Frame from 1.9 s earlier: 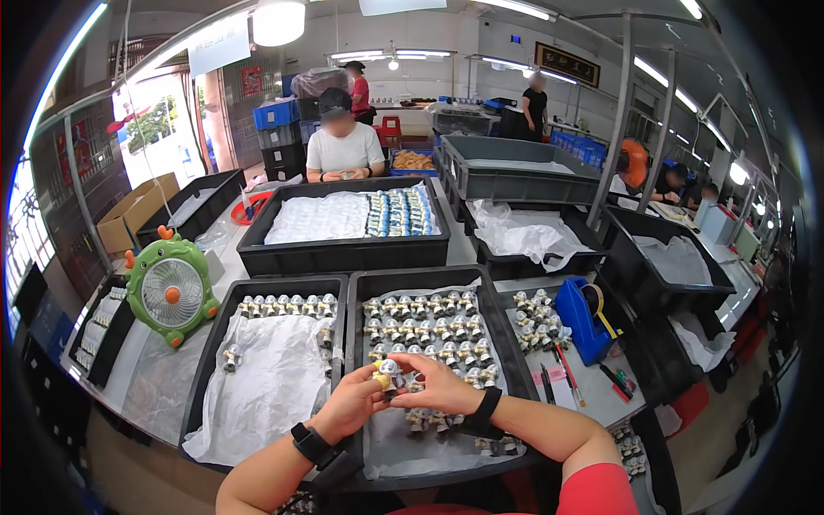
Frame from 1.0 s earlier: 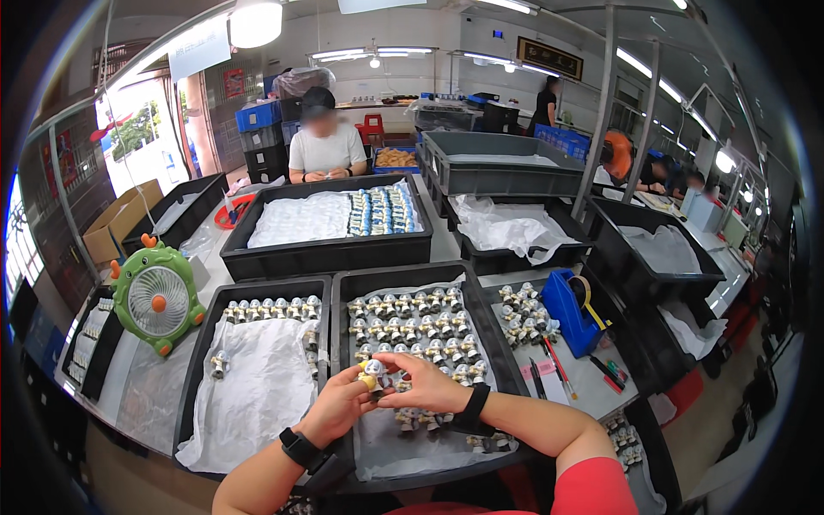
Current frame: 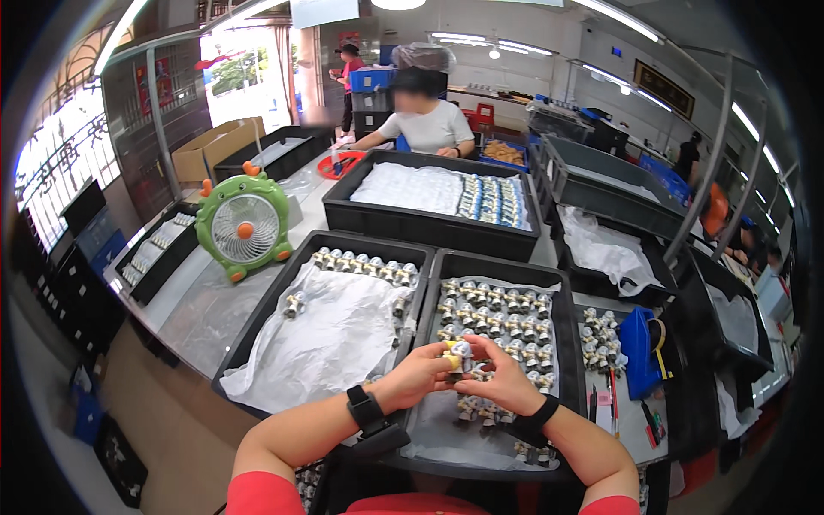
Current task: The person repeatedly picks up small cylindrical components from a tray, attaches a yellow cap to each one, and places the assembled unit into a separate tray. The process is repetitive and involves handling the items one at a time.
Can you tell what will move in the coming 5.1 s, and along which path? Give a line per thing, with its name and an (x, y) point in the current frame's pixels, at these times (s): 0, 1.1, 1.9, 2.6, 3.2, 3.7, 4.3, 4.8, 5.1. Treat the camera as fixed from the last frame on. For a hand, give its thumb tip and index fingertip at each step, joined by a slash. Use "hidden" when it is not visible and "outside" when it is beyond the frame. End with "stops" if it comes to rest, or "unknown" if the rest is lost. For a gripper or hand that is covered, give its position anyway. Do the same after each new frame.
small white and gold figurine with pale blue head: (458, 357) (463, 352) (468, 356) (467, 359) (471, 354) (469, 353) (468, 351) (466, 345) (467, 338)
left hand: (457, 359)/(465, 350) (458, 363)/(470, 338) (463, 365)/(465, 337) (465, 366)/(467, 341) (458, 358)/(465, 335) (461, 359)/(463, 338) (461, 357)/(463, 337) (460, 352)/(462, 332) (459, 345)/(461, 323)
right hand: (459, 386)/(467, 338) (462, 384)/(471, 334) (475, 360)/(473, 338) (477, 359)/(472, 339) (482, 354)/(473, 334) (478, 354)/(470, 335) (476, 353)/(468, 335) (476, 351)/(468, 328) (466, 357)/(471, 321)

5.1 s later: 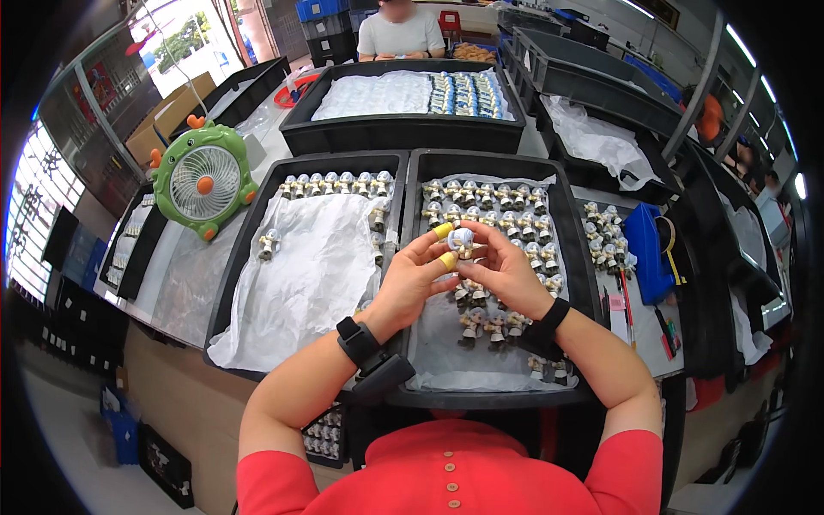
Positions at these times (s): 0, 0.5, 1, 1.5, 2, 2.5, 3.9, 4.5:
small white and gold figurine with pale blue head: (461, 245) (474, 232) (473, 234) (465, 254) (458, 252) stops
left hand: (452, 254)/(451, 228) (453, 259)/(453, 231) (452, 261)/(453, 234) (460, 263)/(459, 239) (437, 241)/(464, 241) (439, 244)/(468, 245) (440, 248)/(465, 244) (438, 245)/(456, 242)
right hand: (463, 267)/(462, 224) (475, 250)/(477, 212) (474, 252)/(475, 214) (464, 277)/(471, 227) (473, 271)/(475, 231) (487, 253)/(476, 239) (483, 258)/(472, 244) (469, 288)/(468, 240)

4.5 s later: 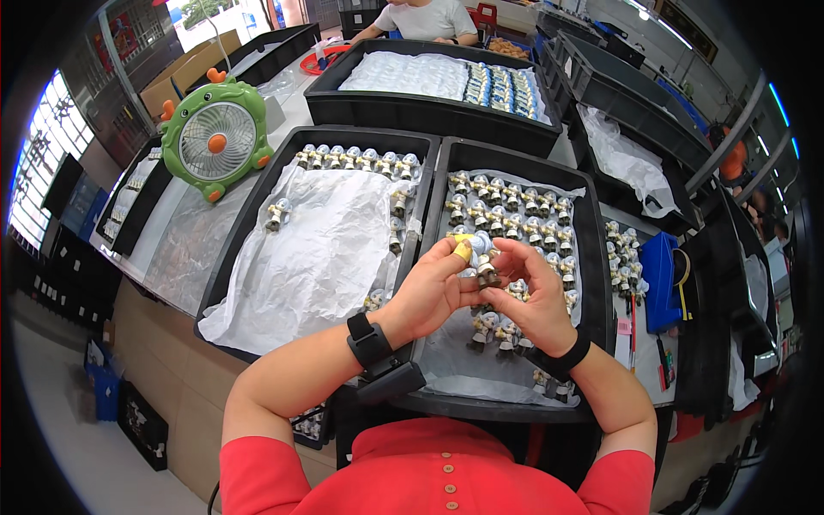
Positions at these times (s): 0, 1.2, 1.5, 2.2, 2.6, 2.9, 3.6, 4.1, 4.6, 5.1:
small white and gold figurine with pale blue head: (482, 255) (571, 316) (693, 436) (614, 477) (620, 475) (632, 472) (635, 469) (636, 470) (635, 470) (622, 477)
left hand: (464, 243)/(483, 242) (494, 306)/(501, 280) (476, 282)/(485, 269) (466, 283)/(473, 268) (469, 291)/(475, 274) (471, 295)/(477, 278) unknown
right hand: (490, 293)/(498, 243) (569, 335)/(584, 305) (678, 443)/(692, 432) (609, 483)/(621, 477) (611, 484)/(623, 480) (621, 477)/(630, 476) (624, 473)/(633, 474) (626, 473)/(634, 475) (624, 474)/(632, 475) (613, 483)/(623, 484)

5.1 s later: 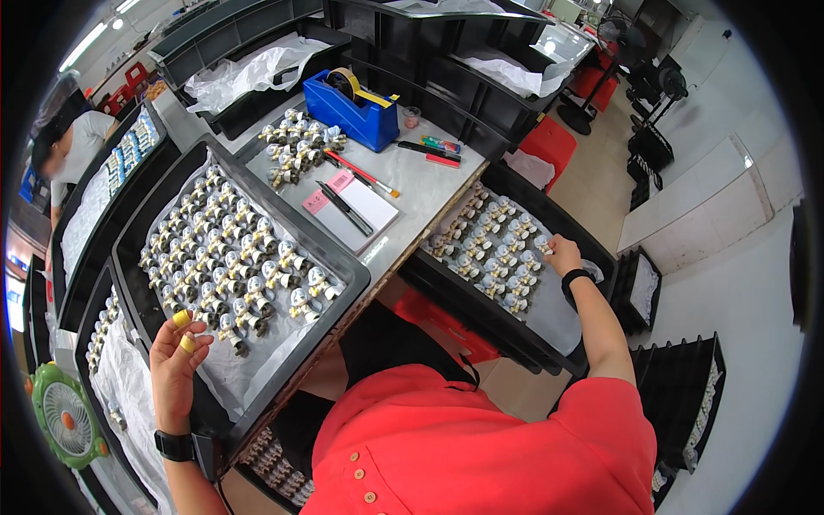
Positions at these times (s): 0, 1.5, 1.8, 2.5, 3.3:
left hand: (188, 333)/(188, 314) (193, 387)/(198, 345) outside unknown
right hand: (545, 258)/(554, 248) (554, 252)/(559, 242) (547, 257)/(552, 246) (409, 151)/(406, 144) (227, 21)/(234, 39)

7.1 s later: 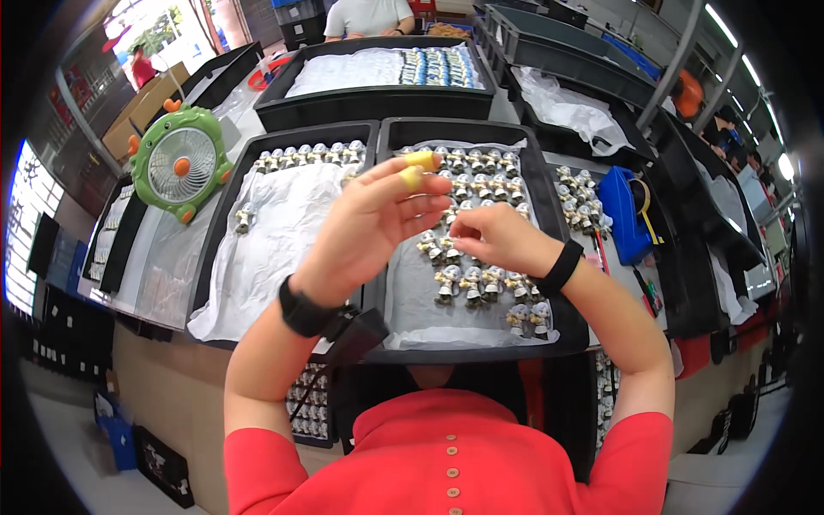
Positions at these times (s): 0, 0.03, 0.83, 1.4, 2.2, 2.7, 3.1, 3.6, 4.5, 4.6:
small white and gold figurine with pale blue head: (447, 283) (447, 283) (432, 250) (436, 214) (435, 212) (440, 212) stops
left hand: (404, 174)/(430, 160) (410, 176)/(432, 162) (419, 204)/(429, 192) (422, 204)/(441, 193) (429, 216)/(432, 192) (440, 227)/(437, 191) (443, 228)/(439, 195) (432, 213)/(441, 198) stops
right hand: (460, 242)/(461, 235) (456, 249)/(458, 243) (439, 278)/(437, 231) (444, 245)/(441, 188) (442, 235)/(445, 190) (449, 229)/(452, 190) (449, 228)/(455, 189) (450, 224)/(454, 194) (459, 214)/(456, 199) (458, 214)/(454, 197)

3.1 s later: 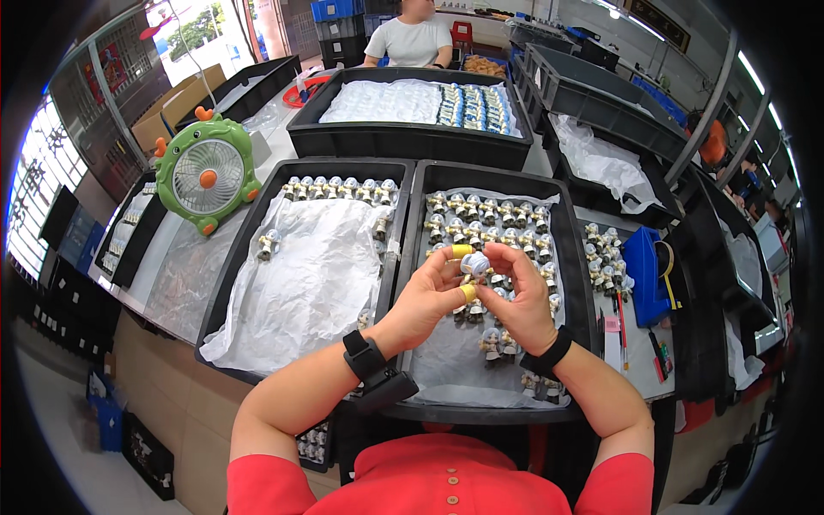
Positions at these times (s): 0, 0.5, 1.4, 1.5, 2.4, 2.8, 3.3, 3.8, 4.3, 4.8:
small white and gold figurine with pale blue head: (474, 270) (472, 270) (475, 271) (473, 271) (473, 275) (472, 273) (474, 275) (477, 278) (412, 215) (279, 213)
left hand: (473, 289)/(472, 251) (464, 272)/(473, 255) (460, 269)/(472, 260) (459, 268)/(472, 259) (461, 269)/(478, 260) (453, 261)/(476, 264) (456, 262)/(480, 258) (465, 270)/(485, 262) (411, 208)/(423, 208) (286, 220)/(280, 205)
right hand: (478, 287)/(489, 248) (480, 283)/(487, 253) (489, 274)/(488, 257) (488, 274)/(486, 255) (477, 295)/(488, 251) (479, 292)/(486, 252) (491, 278)/(486, 254) (491, 279)/(483, 258) (501, 269)/(495, 251) (498, 262)/(492, 249)

